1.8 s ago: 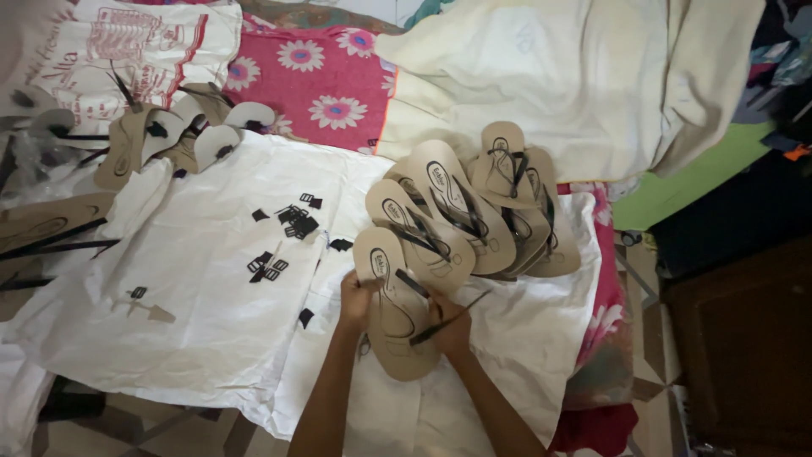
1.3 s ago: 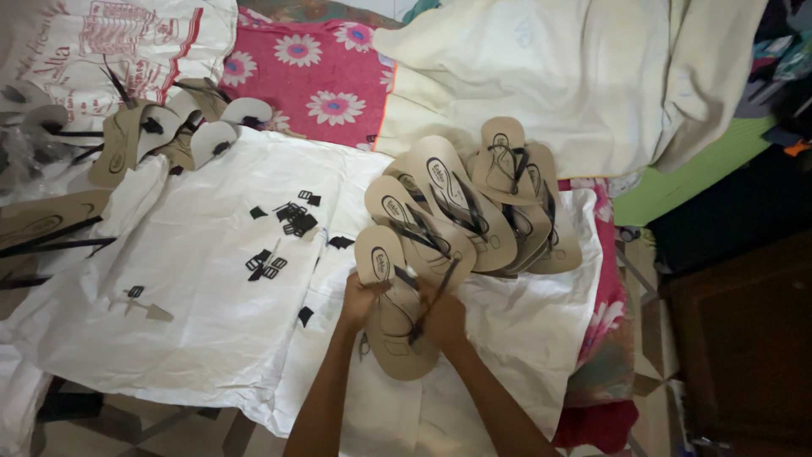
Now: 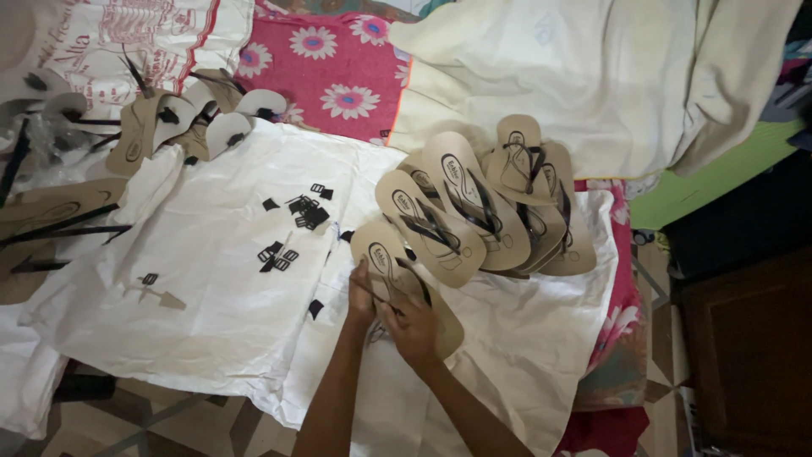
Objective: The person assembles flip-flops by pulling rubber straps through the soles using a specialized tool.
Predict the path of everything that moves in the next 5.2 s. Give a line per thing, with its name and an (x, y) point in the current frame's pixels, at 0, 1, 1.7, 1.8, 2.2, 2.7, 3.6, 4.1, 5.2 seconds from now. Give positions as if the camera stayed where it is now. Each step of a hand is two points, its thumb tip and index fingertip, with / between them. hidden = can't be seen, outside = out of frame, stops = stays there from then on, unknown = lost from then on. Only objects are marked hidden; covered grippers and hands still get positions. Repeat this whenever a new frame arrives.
tan flip-flop with black strap: (406, 289) (405, 288) (403, 283) (404, 283) (402, 286) (405, 280) (419, 207) (419, 218) (419, 218)
tan flip-flop with black strap: (222, 136) (222, 136) (222, 136) (222, 136) (222, 136) (222, 136) (222, 136) (222, 136) (216, 152)
left hand: (362, 259)/(378, 259) (362, 258)/(377, 259) (380, 265)/(384, 259) (380, 263)/(386, 260) (368, 262)/(379, 264) (389, 283)/(383, 252) (389, 196)/(380, 179) (283, 191)/(271, 183) (222, 168)/(212, 169)
right hand: (383, 306)/(389, 303) (377, 303)/(383, 301) (404, 301)/(420, 276) (405, 299)/(422, 274) (429, 298)/(434, 274) (462, 289)/(461, 287) (462, 292)/(460, 289) (459, 294)/(462, 292) (460, 310)/(464, 301)

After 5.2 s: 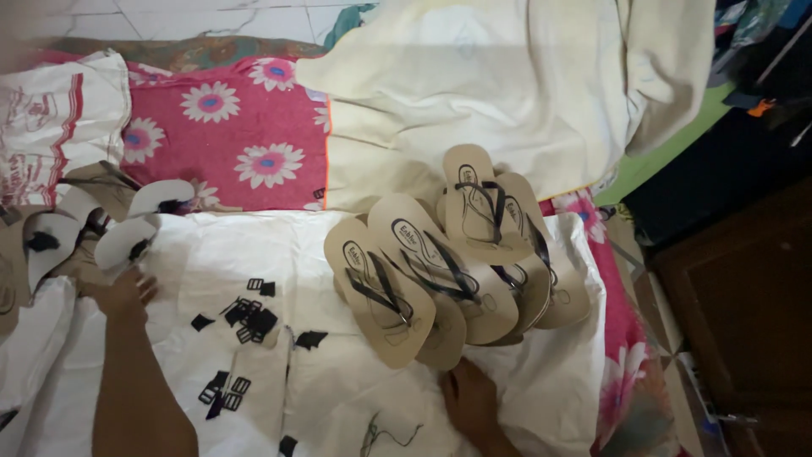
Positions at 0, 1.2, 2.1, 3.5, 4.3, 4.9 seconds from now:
tan flip-flop with black strap: (119, 250) (263, 347) (351, 422) (374, 431) outside outside
left hand: (134, 263)/(124, 265) (250, 374)/(257, 385) (392, 421)/(374, 399) (333, 410)/(332, 403) (363, 386)/(360, 376) (365, 394)/(368, 388)
right hand: (446, 375)/(448, 362) (439, 371)/(442, 367) (385, 427)/(394, 422) (433, 383)/(420, 361) outside/(414, 413) (392, 419)/(384, 388)

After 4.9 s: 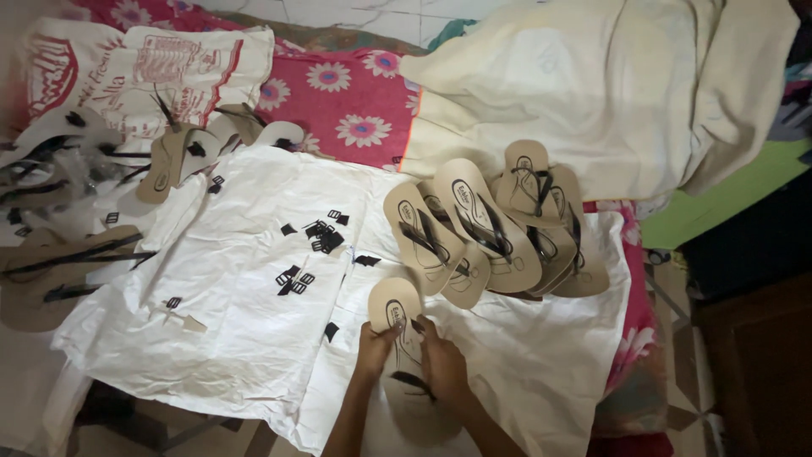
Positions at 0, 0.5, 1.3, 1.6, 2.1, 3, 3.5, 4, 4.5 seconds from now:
tan flip-flop with black strap: (411, 358) (421, 328) (426, 322) (426, 319) (428, 313) stops
left hand: (402, 325)/(405, 322) (390, 299)/(394, 293) (377, 291)/(397, 289) (377, 290)/(397, 286) (390, 293)/(399, 287) (390, 294)/(396, 284) (389, 296)/(394, 284) (390, 297)/(396, 284) (410, 307)/(401, 285)
right hand: (422, 344)/(420, 319) (434, 324)/(429, 308) (394, 351)/(399, 349) (397, 340)/(403, 329) (390, 338)/(403, 313) (404, 331)/(407, 333) (405, 322)/(405, 325) (413, 328)/(443, 290) (425, 315)/(433, 286)

